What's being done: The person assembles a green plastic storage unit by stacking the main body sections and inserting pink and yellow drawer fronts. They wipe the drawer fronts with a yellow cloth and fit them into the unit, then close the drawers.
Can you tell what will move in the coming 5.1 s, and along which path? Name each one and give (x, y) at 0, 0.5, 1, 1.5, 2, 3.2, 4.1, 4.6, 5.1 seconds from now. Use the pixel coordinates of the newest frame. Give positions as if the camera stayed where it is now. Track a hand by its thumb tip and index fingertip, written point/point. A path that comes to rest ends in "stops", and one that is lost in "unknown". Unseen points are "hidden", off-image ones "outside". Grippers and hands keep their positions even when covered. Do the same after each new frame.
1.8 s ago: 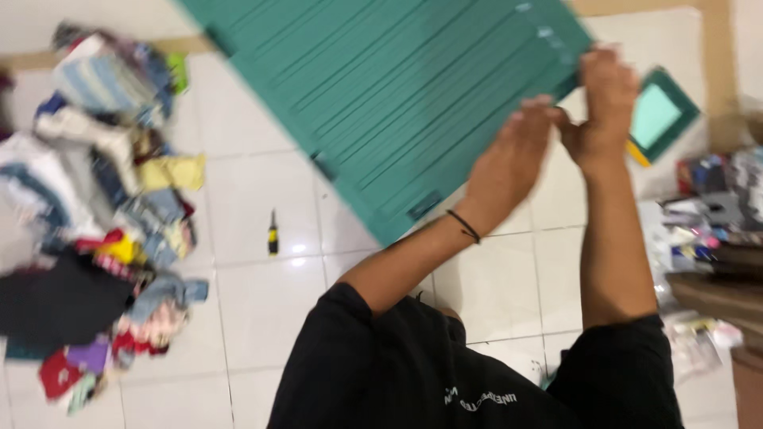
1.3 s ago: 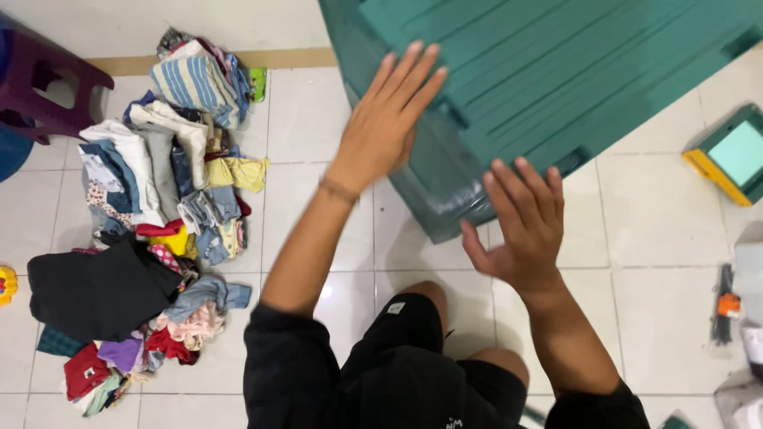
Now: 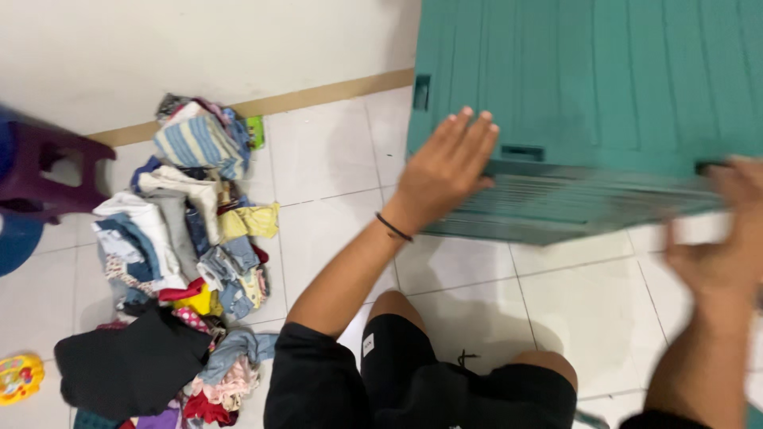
green plastic storage cabinet: (584, 107) (631, 113) (610, 131) (610, 144) (638, 160) (710, 191) (723, 181) (699, 215) (671, 204)
left hand: (487, 183)/(494, 125) (526, 184)/(542, 152) (487, 207)/(515, 125) (537, 241)/(586, 191) (606, 284)/(648, 233) (551, 197)/(580, 151) (620, 268)/(650, 244) (610, 139)/(659, 122) (637, 167)/(674, 150)

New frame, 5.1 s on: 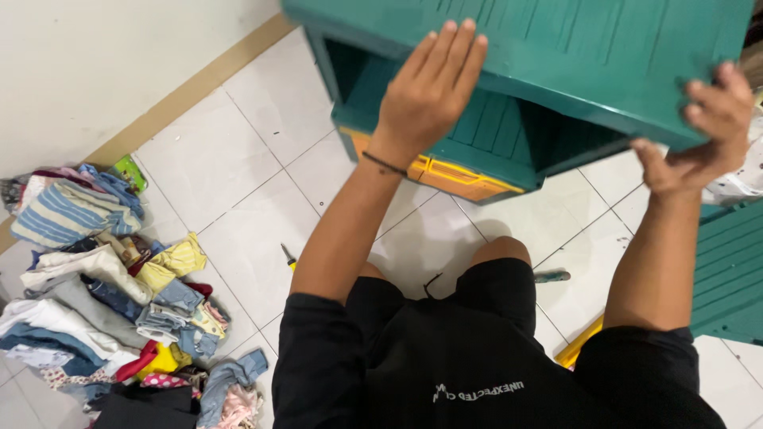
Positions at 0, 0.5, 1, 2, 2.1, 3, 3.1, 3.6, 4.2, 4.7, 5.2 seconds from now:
green plastic storage cabinet: (507, 83) (466, 67) (447, 74) (329, 66) stops
pink and green drawer front with yellow handle: hidden hidden hidden (596, 392) (596, 392) (596, 392) (596, 392) (597, 385) (603, 392) (613, 389) (639, 367)
left hand: (462, 65)/(479, 34) (370, 89)/(368, 47) (351, 76)/(349, 36) (447, 184)/(440, 149) (453, 188)/(449, 151) (466, 192)/(473, 155) (467, 192)/(472, 154) (466, 196)/(472, 155) (469, 197)/(477, 155) (467, 194)/(473, 152) (482, 197)/(468, 155)
right hand: (630, 140)/(680, 102) (512, 92)/(545, 39) (470, 79)/(502, 27) (552, 306)/(557, 298) (548, 308)/(555, 301) (614, 384)/(612, 389) (621, 378)/(626, 385) (632, 378)/(628, 407) (639, 388)/(618, 398) (659, 404)/(652, 400) (639, 396)/(647, 385)

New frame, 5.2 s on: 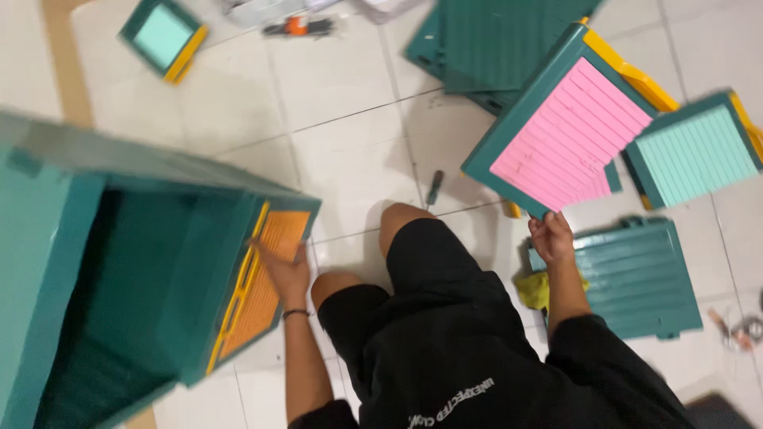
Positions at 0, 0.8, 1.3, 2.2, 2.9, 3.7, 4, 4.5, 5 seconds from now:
pink and green drawer front with yellow handle: (570, 129) (303, 181) (183, 232) (162, 241) (178, 222) (169, 220) (171, 218) (181, 213) (275, 236)
left hand: (304, 244)/(258, 240) (263, 358)/(228, 353) (143, 408)/(106, 419) outside (174, 373)/(161, 372) (169, 377)/(153, 378) (167, 377)/(148, 381) (175, 376)/(147, 381) (204, 381)/(204, 361)
right hand: (548, 207)/(546, 191) (317, 274)/(302, 259) (173, 331)/(145, 317) (145, 341)/(127, 326) (146, 340)/(126, 329) (133, 332)/(121, 322) (144, 330)/(123, 310) (178, 322)/(157, 304) (278, 290)/(259, 276)

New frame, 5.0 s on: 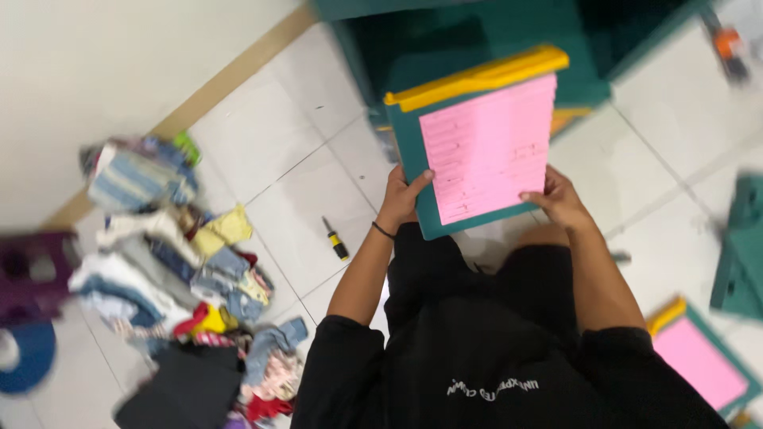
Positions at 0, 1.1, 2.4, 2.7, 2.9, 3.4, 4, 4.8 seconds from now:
pink and green drawer front with yellow handle: (483, 145) (527, 174) (536, 238) (494, 221) (499, 182) (517, 192) (559, 187) (465, 122)
yellow cloth: hidden hidden hidden outside outside (695, 421) (676, 280) (490, 173)
left hand: (430, 172)/(431, 160) (493, 181)/(486, 176) (478, 270)/(479, 257) (441, 248)/(439, 242) (458, 219)/(453, 204) (474, 227)/(470, 215) (493, 210)/(495, 202) (440, 181)/(439, 176)
right hand: (524, 193)/(525, 168) (615, 269)/(630, 266) (567, 269)/(566, 266) (613, 320)/(608, 313) (608, 355)/(622, 356) (641, 417)/outside (636, 309)/(642, 301) (478, 210)/(476, 195)

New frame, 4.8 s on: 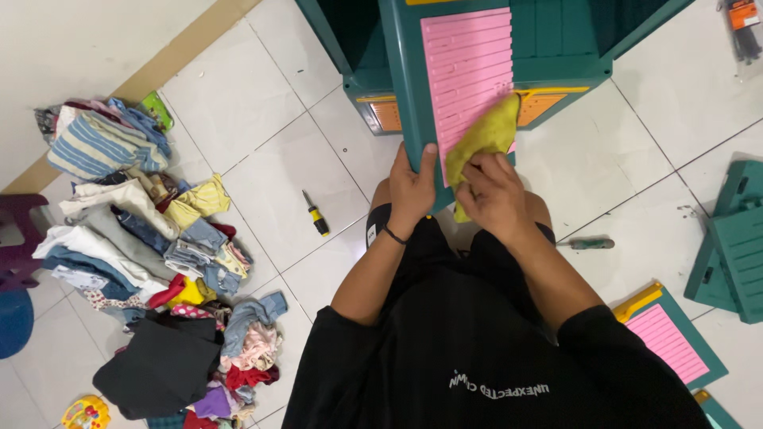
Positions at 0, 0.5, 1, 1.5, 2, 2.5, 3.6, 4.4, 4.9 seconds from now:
pink and green drawer front with yellow handle: (463, 83) (471, 70) (468, 73) (470, 73) (466, 73) (452, 71) (452, 76) (464, 65) (467, 65)
yellow cloth: (483, 141) (504, 125) (507, 124) (515, 114) (554, 114) (520, 120) (547, 104) (542, 105) (551, 85)
left hand: (432, 148)/(432, 142) (440, 139)/(434, 132) (440, 135)/(432, 127) (445, 135)/(440, 131) (453, 137)/(443, 131) (438, 129)/(436, 125) (439, 134)/(433, 128) (454, 131)/(445, 123) (455, 132)/(443, 125)
right hand: (470, 180)/(468, 164) (478, 165)/(476, 149) (475, 164)/(484, 159) (498, 167)/(482, 155) (513, 168)/(500, 151) (497, 161)/(493, 155) (515, 146)/(509, 130) (507, 145)/(504, 146) (508, 135)/(507, 133)

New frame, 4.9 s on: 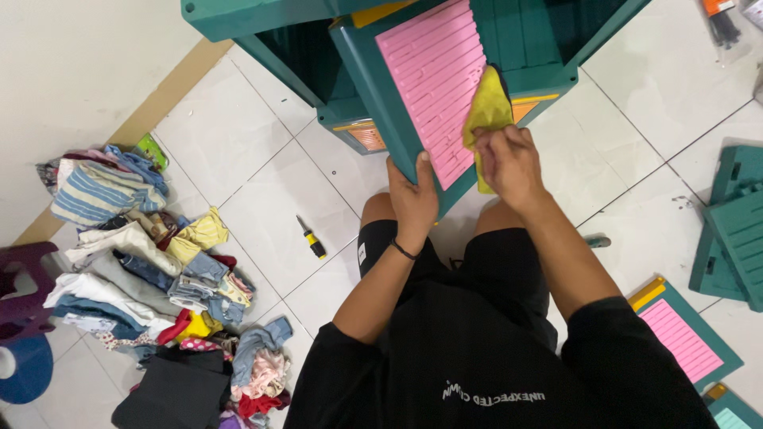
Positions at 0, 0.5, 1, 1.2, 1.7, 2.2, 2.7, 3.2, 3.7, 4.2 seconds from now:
pink and green drawer front with yellow handle: (427, 91) (428, 91) (432, 92) (428, 94) (433, 92) (432, 94) (435, 95) (431, 96) (437, 98) (445, 97)
yellow cloth: (488, 113) (473, 124) (464, 130) (482, 106) (481, 107) (469, 104) (463, 116) (483, 97) stops
right hand: (476, 151)/(473, 150) (462, 162)/(461, 163) (465, 159)/(465, 161) (467, 145)/(465, 143) (468, 145)/(470, 142) (465, 141)/(459, 138) (458, 149)/(457, 150) (467, 138)/(465, 138) (469, 126)/(466, 125) (472, 136)/(470, 138)

